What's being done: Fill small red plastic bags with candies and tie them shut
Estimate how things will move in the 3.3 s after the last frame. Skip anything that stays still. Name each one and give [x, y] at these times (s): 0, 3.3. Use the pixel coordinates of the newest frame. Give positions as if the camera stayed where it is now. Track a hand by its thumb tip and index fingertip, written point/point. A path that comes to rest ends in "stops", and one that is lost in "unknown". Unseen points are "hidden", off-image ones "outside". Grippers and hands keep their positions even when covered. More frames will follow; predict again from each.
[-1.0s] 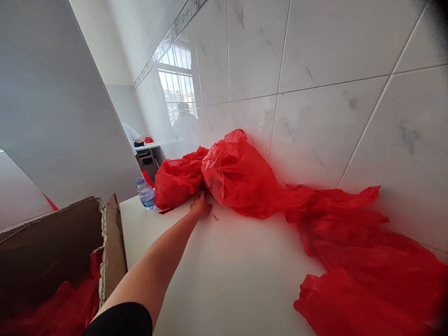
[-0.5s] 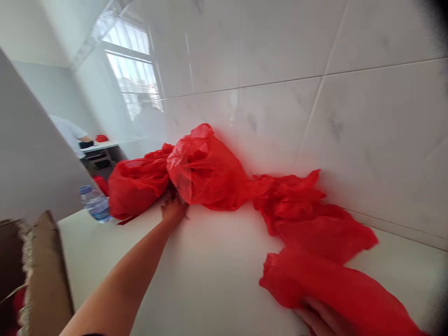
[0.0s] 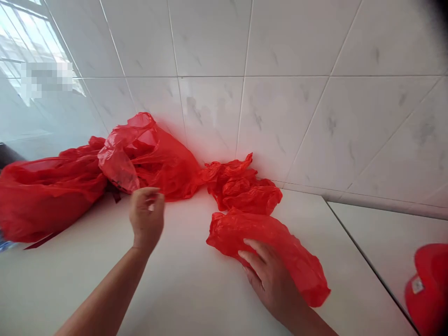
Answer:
small red plastic bag: [270, 250] [277, 244]
left hand: [159, 197]/[157, 191] [227, 237]/[228, 222]
right hand: [252, 267]/[240, 254] [401, 237]/[400, 221]

